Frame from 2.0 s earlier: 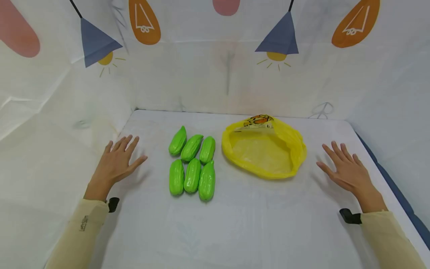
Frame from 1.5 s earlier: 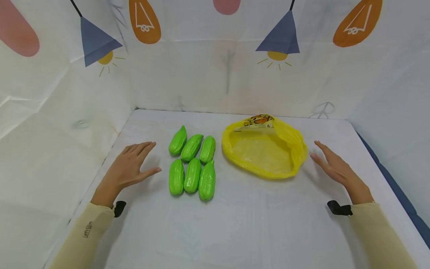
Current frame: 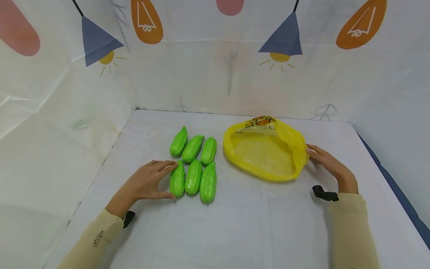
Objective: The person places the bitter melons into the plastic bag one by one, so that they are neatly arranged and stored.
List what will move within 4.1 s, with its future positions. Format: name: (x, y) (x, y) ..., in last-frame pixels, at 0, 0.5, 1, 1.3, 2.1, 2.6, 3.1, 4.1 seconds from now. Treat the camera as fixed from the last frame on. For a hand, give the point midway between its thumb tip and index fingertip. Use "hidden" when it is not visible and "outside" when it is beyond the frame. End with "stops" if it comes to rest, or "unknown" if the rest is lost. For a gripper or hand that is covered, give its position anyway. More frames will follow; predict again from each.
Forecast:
green bitter melon: (177, 180) (177, 180) (176, 179) (176, 174) (196, 169) (212, 164) (226, 161) (249, 154)
left hand: (175, 184) (174, 183) (174, 181) (173, 176) (194, 170) (211, 167) (226, 164) (249, 156)

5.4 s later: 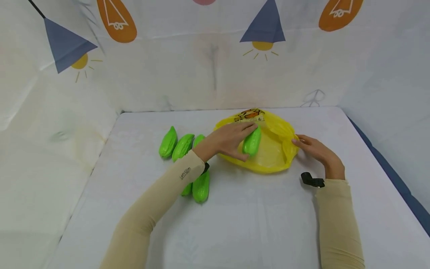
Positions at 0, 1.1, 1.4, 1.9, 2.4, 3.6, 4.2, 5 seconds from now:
green bitter melon: (252, 141) (265, 141) (267, 141) (268, 143) (268, 145) (269, 143) stops
left hand: (255, 141) (270, 140) (271, 141) (272, 142) (272, 144) (270, 144) (266, 141) (254, 141)

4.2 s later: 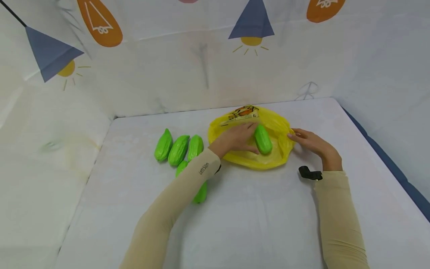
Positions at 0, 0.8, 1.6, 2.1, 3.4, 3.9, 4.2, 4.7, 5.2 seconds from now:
green bitter melon: (201, 191) (201, 191) (201, 191) (201, 191) (201, 191) (201, 191) (201, 191) (191, 185) (191, 184)
left hand: (261, 138) (248, 139) (235, 139) (227, 144) (207, 168) (203, 172) (205, 179) (201, 185) (199, 186)

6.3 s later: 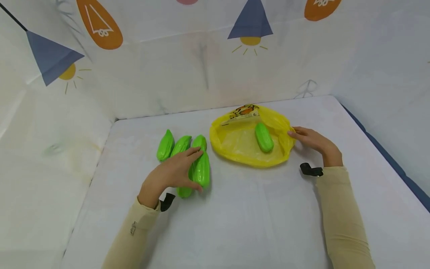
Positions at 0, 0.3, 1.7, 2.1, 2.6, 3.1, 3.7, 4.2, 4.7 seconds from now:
green bitter melon: (201, 170) (206, 160) (230, 135) (234, 133) (239, 130) (242, 132) (246, 135) stops
left hand: (202, 171) (207, 163) (231, 138) unknown

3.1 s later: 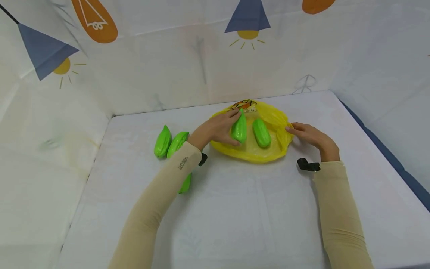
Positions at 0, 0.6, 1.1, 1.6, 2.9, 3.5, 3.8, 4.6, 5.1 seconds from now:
left hand: (242, 128) (246, 129) (247, 131) (248, 130) (247, 129) (242, 130) (239, 129) (225, 124) (209, 124)

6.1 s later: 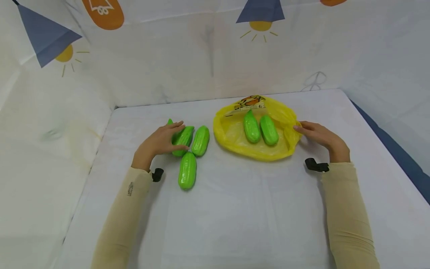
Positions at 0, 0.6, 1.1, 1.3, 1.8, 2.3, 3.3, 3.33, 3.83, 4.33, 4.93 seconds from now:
green bitter melon: (183, 141) (183, 141) (182, 141) (182, 141) (183, 141) (179, 134) (193, 137) (193, 137) (201, 139) (208, 134) (222, 131)
left hand: (186, 137) (188, 141) (180, 144) (180, 144) (182, 143) (179, 136) (192, 141) (193, 141) (200, 141) (206, 136) (220, 133)

